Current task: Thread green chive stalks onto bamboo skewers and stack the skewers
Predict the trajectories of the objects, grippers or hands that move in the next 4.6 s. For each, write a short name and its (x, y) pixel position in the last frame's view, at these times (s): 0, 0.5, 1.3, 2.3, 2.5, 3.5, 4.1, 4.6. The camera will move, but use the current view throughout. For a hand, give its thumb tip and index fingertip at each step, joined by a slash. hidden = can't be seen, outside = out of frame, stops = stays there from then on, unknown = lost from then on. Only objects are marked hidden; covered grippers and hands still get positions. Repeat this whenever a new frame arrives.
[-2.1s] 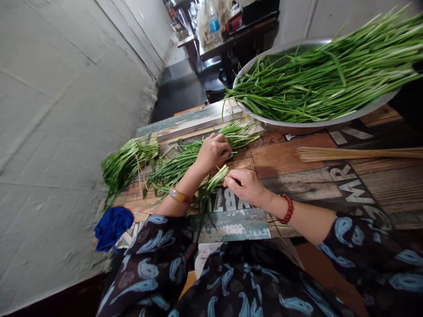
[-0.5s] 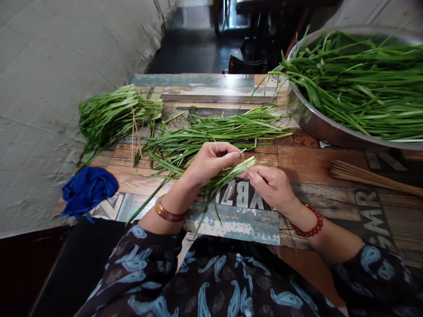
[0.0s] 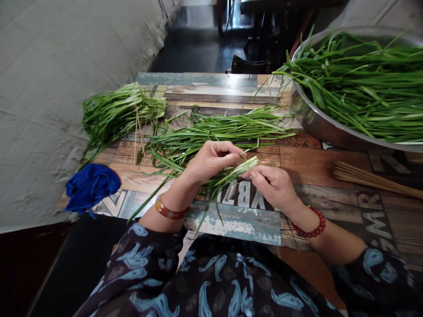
green chive stalk: hidden hidden hidden hidden hidden (231, 115) (245, 149) (244, 148)
left hand: (244, 158)/(246, 158) (244, 160)/(244, 165) (249, 159)/(245, 166) (247, 160)/(239, 167) (252, 164)/(246, 167) (236, 126)/(233, 128) (248, 152)/(243, 157) (247, 153)/(245, 157)

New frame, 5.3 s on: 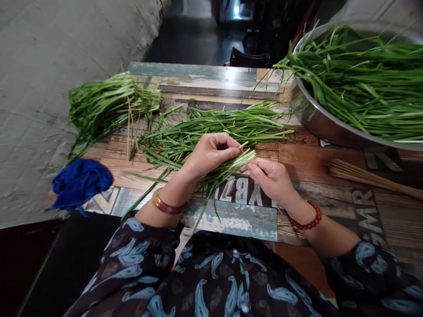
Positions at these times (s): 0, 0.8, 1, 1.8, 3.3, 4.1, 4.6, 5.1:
bamboo skewer with chives: (240, 161) (240, 162) (240, 162) (239, 164) (228, 174) (237, 166) (229, 177) (238, 168)
left hand: (243, 152)/(240, 154) (245, 152)/(241, 154) (245, 152)/(241, 153) (244, 157)/(237, 162) (239, 172)/(227, 179) (239, 171)/(236, 176) (239, 173)/(230, 179) (240, 171)/(237, 175)
right hand: (249, 166)/(241, 173) (249, 166)/(241, 175) (249, 166)/(241, 175) (247, 167)/(242, 176) (240, 159)/(251, 165) (277, 160)/(266, 155) (239, 161)/(247, 164) (267, 141)/(269, 155)

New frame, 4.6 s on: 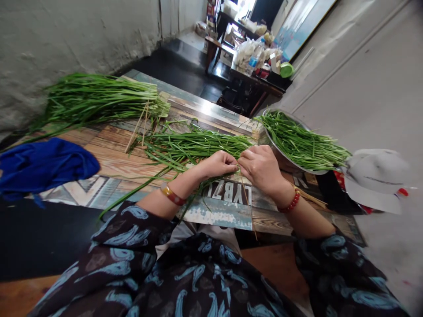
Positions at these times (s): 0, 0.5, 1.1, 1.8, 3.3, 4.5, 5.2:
bamboo skewer with chives: (230, 174) (237, 168) (235, 172) (237, 170) (231, 170) (233, 169) (241, 165)
left hand: (239, 170)/(231, 175) (240, 169)/(235, 174) (241, 170)/(236, 174) (243, 168)/(238, 172) (241, 166)/(233, 169) (241, 169)/(232, 176) (199, 168)/(190, 163)
right hand: (239, 164)/(242, 168) (257, 153)/(255, 163) (241, 164)/(239, 165) (259, 158)/(257, 161) (246, 175)/(242, 178) (237, 173)/(234, 178) (249, 166)/(247, 175)

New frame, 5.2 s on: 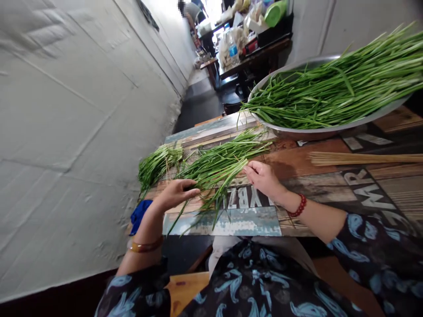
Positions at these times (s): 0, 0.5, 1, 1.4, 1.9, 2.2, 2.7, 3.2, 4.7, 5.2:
green chive stalk: hidden hidden (244, 137) (207, 123) (229, 154) (230, 156) (230, 157) (230, 157) (235, 163) (235, 163)
left hand: (200, 191)/(199, 187) (223, 149)/(224, 148) (244, 139)/(245, 141) (210, 128)/(211, 130) (231, 157)/(232, 159) (231, 158)/(233, 161) (229, 159)/(232, 161) (230, 160)/(231, 162) (234, 165)/(235, 171) (236, 165)/(235, 173)

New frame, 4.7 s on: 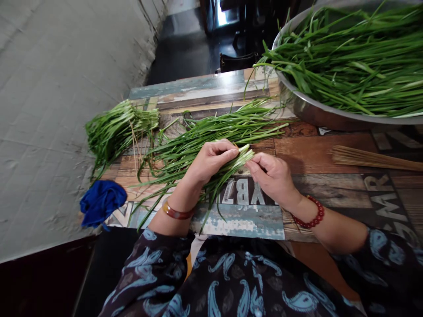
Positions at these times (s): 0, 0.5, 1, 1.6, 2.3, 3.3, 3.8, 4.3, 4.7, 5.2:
green chive stalk: hidden hidden hidden (242, 110) (217, 131) (185, 124) (221, 141) (228, 144) stops
left hand: (242, 153)/(239, 161) (243, 153)/(238, 163) (236, 129)/(236, 129) (243, 113)/(243, 115) (220, 136)/(223, 137) (182, 129)/(181, 127) (219, 145)/(223, 144) (227, 148)/(229, 149) (228, 148)/(228, 153) (229, 148)/(228, 153)
right hand: (248, 162)/(251, 172) (247, 164)/(251, 175) (246, 166)/(250, 177) (245, 165)/(247, 175) (246, 166)/(249, 177) (247, 167)/(246, 176) (245, 168)/(243, 177) stops

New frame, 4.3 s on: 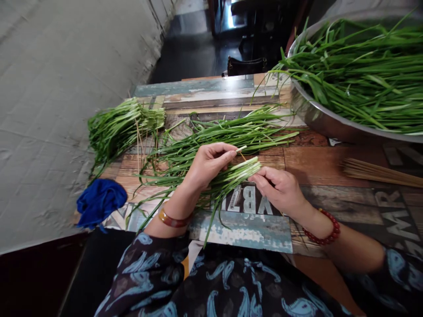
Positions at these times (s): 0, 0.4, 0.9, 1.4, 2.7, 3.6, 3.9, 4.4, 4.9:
green chive stalk: hidden hidden hidden hidden hidden (205, 131) (172, 126) (227, 142) (238, 151)
left hand: (239, 154)/(240, 155) (241, 154)/(239, 158) (241, 155)/(238, 159) (242, 157)/(238, 163) (235, 157)/(236, 161) (204, 130)/(198, 128) (167, 121)/(158, 120) (228, 147)/(225, 147) (237, 154)/(236, 156)

